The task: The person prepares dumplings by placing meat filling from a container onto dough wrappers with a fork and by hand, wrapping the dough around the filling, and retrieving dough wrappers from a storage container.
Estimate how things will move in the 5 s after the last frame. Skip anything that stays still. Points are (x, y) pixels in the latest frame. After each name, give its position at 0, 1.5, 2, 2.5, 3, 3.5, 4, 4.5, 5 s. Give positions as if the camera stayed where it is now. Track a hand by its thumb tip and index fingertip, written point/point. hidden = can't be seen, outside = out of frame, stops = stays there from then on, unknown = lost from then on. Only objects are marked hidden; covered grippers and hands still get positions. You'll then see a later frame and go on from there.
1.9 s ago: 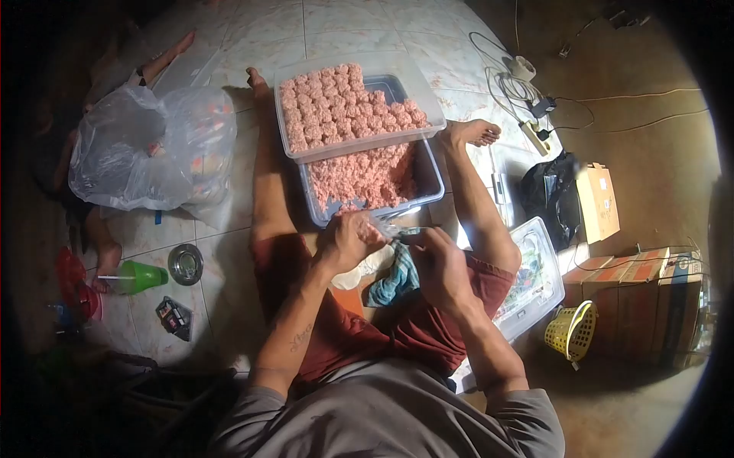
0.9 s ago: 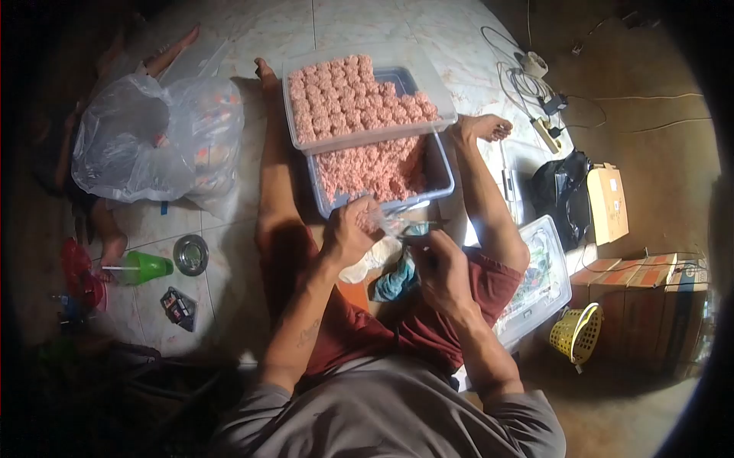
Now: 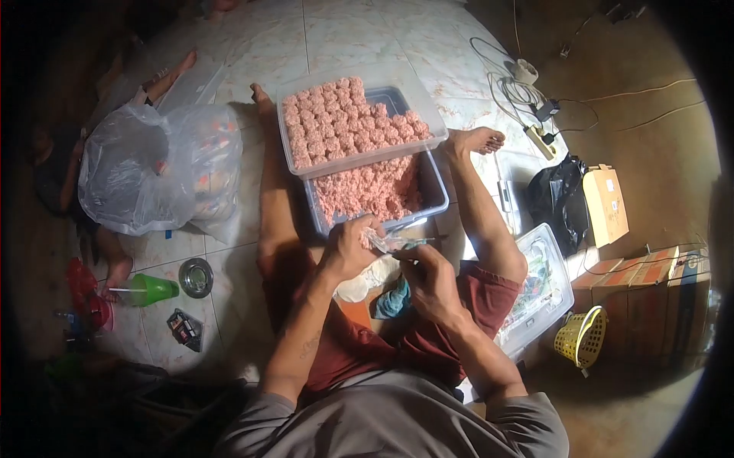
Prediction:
metal fork: (384, 246) (399, 198) stops
pink meat dumpling: (368, 238) (391, 109) stops
left hand: (391, 250)/(378, 233) (240, 218)/(267, 202) (254, 217)/(277, 207) (104, 242)/(125, 208) (92, 229)/(106, 209) (109, 237)/(120, 224) (121, 237)/(129, 230) (366, 294)/(358, 290) (368, 291)/(362, 284)
right hand: (409, 262)/(405, 257) (387, 108)/(386, 104) (432, 100)/(431, 100) (534, 233)/(514, 233) (417, 261)/(412, 263) (416, 256)/(413, 258) (440, 241)/(438, 243) (407, 262)/(412, 261) (399, 264)/(400, 257)

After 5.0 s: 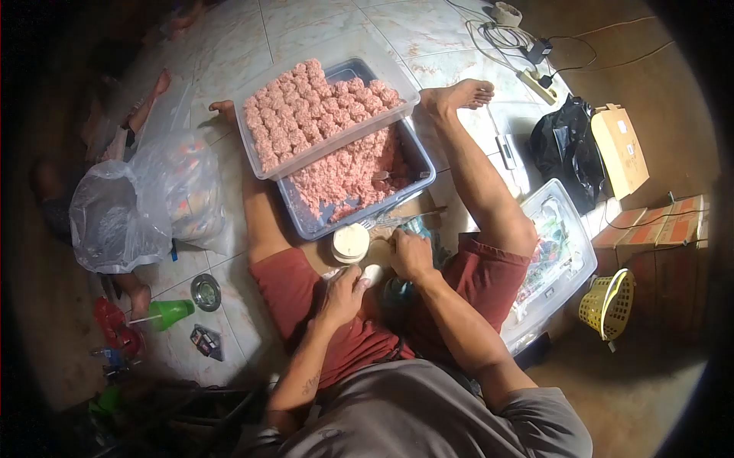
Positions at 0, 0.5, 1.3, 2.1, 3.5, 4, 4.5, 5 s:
metal fork: (384, 176) (384, 176) (384, 176) (392, 162) (381, 177) (359, 234) (368, 220) (390, 175)
round dough wrapper for a meat dumpling: (370, 275) (343, 243) (342, 249) (367, 271) (332, 205) (317, 209) (325, 221) (342, 229)
left hand: (363, 282)/(357, 275) (346, 248)/(325, 242) (354, 267)/(315, 245) (367, 269)/(356, 255) (288, 197)/(328, 183) (284, 193)/(316, 180) (341, 234)/(342, 200) (342, 228)/(357, 208)
right hand: (395, 247)/(396, 239) (376, 242)/(378, 233) (375, 258)/(376, 249) (383, 165)/(388, 159) (396, 197)/(392, 192) (378, 246)/(381, 245) (383, 233)/(373, 224) (412, 194)/(407, 184)

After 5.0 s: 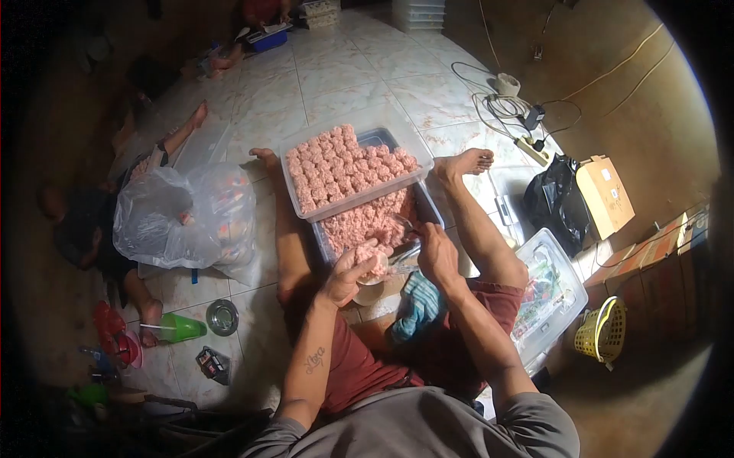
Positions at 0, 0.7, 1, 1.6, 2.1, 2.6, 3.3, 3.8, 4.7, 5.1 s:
metal fork: (407, 226) (379, 255) (396, 244) (413, 258) (375, 262) (380, 246) (406, 239) (383, 294) (384, 267) (380, 255)
round dough wrapper for a meat dumpling: (372, 260) (361, 259) (364, 263) (361, 263) (362, 273) (357, 269) (357, 284) (360, 281) (348, 269) (353, 273)
left hand: (372, 259)/(382, 247) (357, 252)/(365, 241) (360, 261)/(369, 240) (326, 245)/(365, 242) (321, 244)/(371, 243) (325, 253)/(367, 245) (316, 262)/(363, 254) (326, 264)/(363, 251) (314, 265)/(349, 248) (336, 270)/(349, 256)
right hand: (425, 239)/(422, 231) (398, 265)/(396, 258) (408, 255)/(406, 249) (436, 265)/(430, 257) (401, 269)/(393, 261) (396, 266)/(394, 261) (423, 253)/(419, 245) (403, 302)/(398, 296) (408, 282)/(403, 272) (400, 279)/(398, 271)

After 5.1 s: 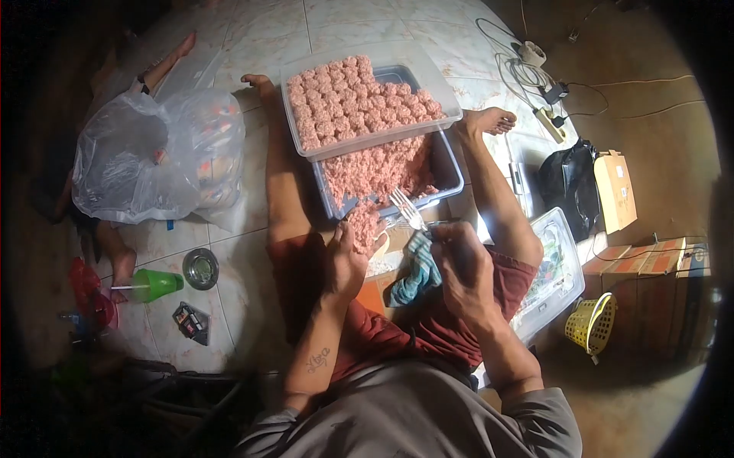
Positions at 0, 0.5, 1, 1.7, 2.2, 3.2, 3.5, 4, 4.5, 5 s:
metal fork: (413, 215) (396, 254) (393, 269) (419, 235) (396, 248) (417, 243) (422, 242) (404, 264) (406, 256) (399, 266)
round dough wrapper for a meat dumpling: (364, 229) (375, 239) (373, 248) (369, 245) (368, 240) (386, 237) (370, 225) (358, 238) (374, 239) (366, 244)
left hand: (345, 224)/(359, 207) (333, 220)/(378, 204) (336, 221)/(373, 218) (348, 225)/(380, 225) (338, 219)/(373, 207) (408, 255)/(397, 239) (384, 243)/(369, 214) (395, 247)/(371, 227) (402, 257)/(378, 214) (403, 268)/(388, 246)
right hand: (434, 248)/(432, 237) (419, 269)/(415, 259) (418, 276)/(411, 271) (443, 253)/(438, 242) (427, 266)/(419, 256) (420, 248)/(413, 247) (428, 252)/(420, 253) (416, 269)/(407, 265) (416, 275)/(405, 270) (412, 282)/(400, 270)

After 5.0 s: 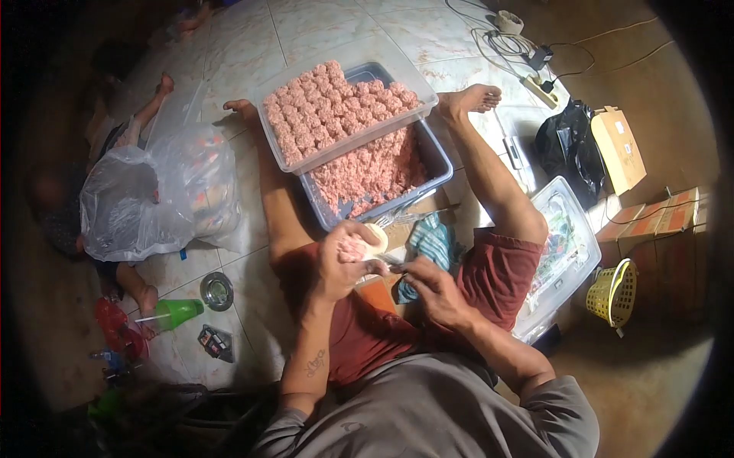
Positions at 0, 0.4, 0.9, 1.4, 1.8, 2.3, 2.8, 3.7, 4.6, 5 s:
metal fork: (392, 264) (394, 252) (397, 239) (390, 252) (407, 238) (477, 165) (475, 175) (471, 178) (455, 171) (433, 183)
round dough wrapper for a meat dumpling: (352, 248) (376, 254) (362, 244) (365, 253) (362, 245) (370, 81) (391, 76) (394, 76) (379, 86) (379, 86)
left hand: (392, 266)/(374, 247) (394, 271)/(383, 255) (390, 253)/(373, 240) (388, 259)/(376, 247) (385, 249)/(372, 236) (386, 90)/(377, 80) (406, 73)/(392, 76) (400, 60)/(392, 66) (394, 232)/(389, 230) (406, 254)/(399, 250)
right hand: (408, 279)/(394, 268) (428, 254)/(413, 249) (416, 257)/(416, 254) (415, 260)/(414, 258) (421, 257)/(420, 253) (489, 182)/(488, 180) (491, 190)/(490, 187) (487, 192)/(487, 188) (462, 189)/(464, 188) (441, 206)/(449, 197)

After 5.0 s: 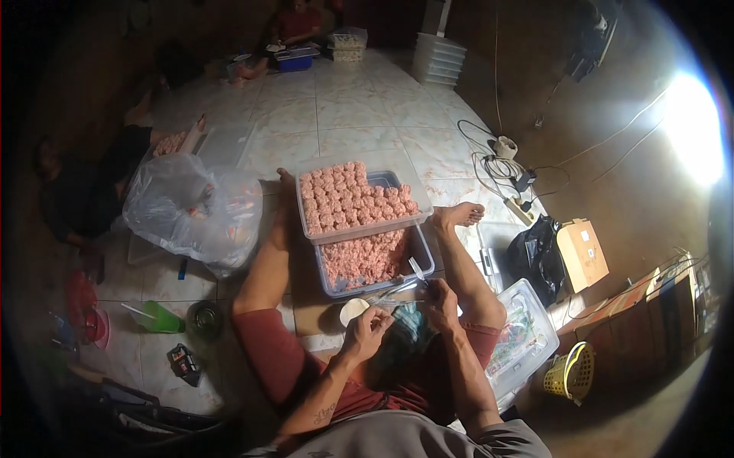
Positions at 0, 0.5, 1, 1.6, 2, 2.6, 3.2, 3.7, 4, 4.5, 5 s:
metal fork: (419, 273) (416, 277) (413, 285) (412, 286) (411, 287) (410, 289) stops
left hand: (389, 320)/(384, 317) (374, 323)/(365, 314) (368, 325)/(361, 314) (368, 325)/(361, 317) (367, 318)/(362, 316) stops
right hand: (422, 290)/(429, 285) (419, 290)/(427, 291) (419, 295)/(425, 294) (420, 297)/(426, 296) (420, 298)/(425, 296) (418, 300)/(423, 296) stops

